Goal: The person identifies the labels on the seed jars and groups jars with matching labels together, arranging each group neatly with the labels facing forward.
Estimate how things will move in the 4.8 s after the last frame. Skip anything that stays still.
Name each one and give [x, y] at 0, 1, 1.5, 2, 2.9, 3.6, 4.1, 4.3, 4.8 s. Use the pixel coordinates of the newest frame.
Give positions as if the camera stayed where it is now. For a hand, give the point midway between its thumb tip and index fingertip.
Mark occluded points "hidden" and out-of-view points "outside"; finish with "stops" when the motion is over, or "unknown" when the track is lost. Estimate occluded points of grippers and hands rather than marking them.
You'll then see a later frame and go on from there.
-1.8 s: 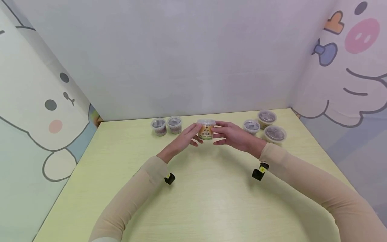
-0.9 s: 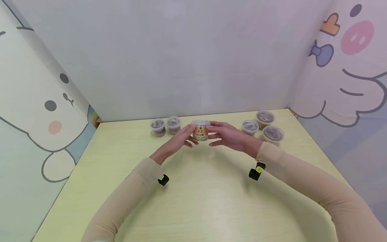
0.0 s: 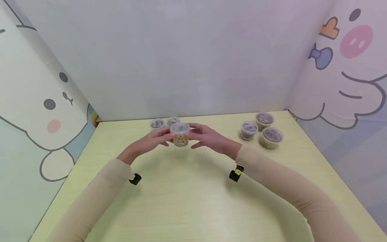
small orange-label seed jar: [180, 134] [156, 145] stops
left hand: [175, 133] [148, 142] [148, 144] [147, 144] [147, 144] [156, 138] [198, 135] [215, 133] [238, 130]
right hand: [184, 129] [154, 141] [155, 142] [154, 142] [154, 142] [169, 140] [221, 123] [240, 122] [255, 127]

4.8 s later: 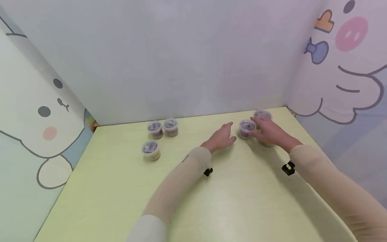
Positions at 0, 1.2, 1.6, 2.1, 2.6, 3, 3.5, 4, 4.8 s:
small purple-label seed jar: [247, 129] [245, 129] [245, 129] [245, 127] [239, 121] [228, 121] [213, 133] [205, 141] [204, 142]
left hand: [235, 130] [242, 124] [242, 124] [242, 123] [234, 116] [220, 118] [207, 131] [201, 143] [200, 144]
right hand: [252, 126] [250, 128] [250, 128] [249, 126] [245, 117] [234, 117] [219, 131] [211, 140] [209, 140]

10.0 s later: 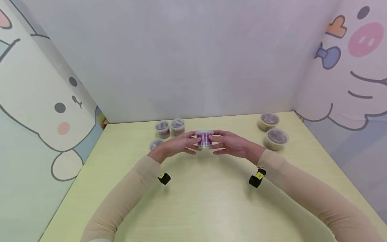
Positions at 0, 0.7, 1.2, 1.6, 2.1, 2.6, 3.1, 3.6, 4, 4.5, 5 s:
small purple-label seed jar: [204, 140] [203, 140] [203, 140] [201, 134] [195, 127] stops
left hand: [202, 138] [200, 139] [200, 139] [198, 133] [193, 128] [190, 126] [188, 123] [188, 122] [188, 122] [188, 121] [211, 127]
right hand: [210, 136] [209, 135] [209, 135] [205, 130] [197, 125] [195, 125] [195, 122] [195, 120] [195, 120] [199, 118] [237, 120]

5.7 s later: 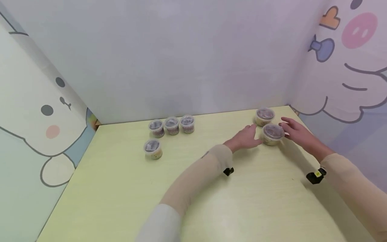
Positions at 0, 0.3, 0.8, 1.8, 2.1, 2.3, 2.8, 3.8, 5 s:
wide yellow-label seed jar: [273, 134] [272, 134] [273, 134] [272, 134] [261, 131] [250, 129] [229, 124] [202, 133] [201, 131]
left hand: [262, 132] [271, 136] [271, 134] [270, 132] [261, 130] [250, 125] [224, 114] [197, 128] [195, 126]
right hand: [284, 121] [284, 126] [281, 127] [280, 128] [271, 125] [262, 124] [241, 122] [213, 135] [210, 132]

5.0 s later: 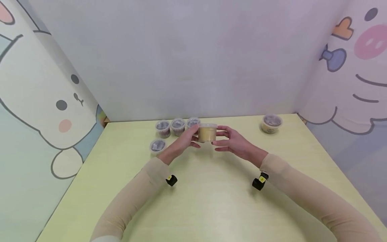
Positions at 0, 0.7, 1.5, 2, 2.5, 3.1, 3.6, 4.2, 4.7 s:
left hand: [201, 128] [201, 130] [202, 126] [203, 126] [200, 129] [203, 134] [202, 133] [200, 133] [197, 135]

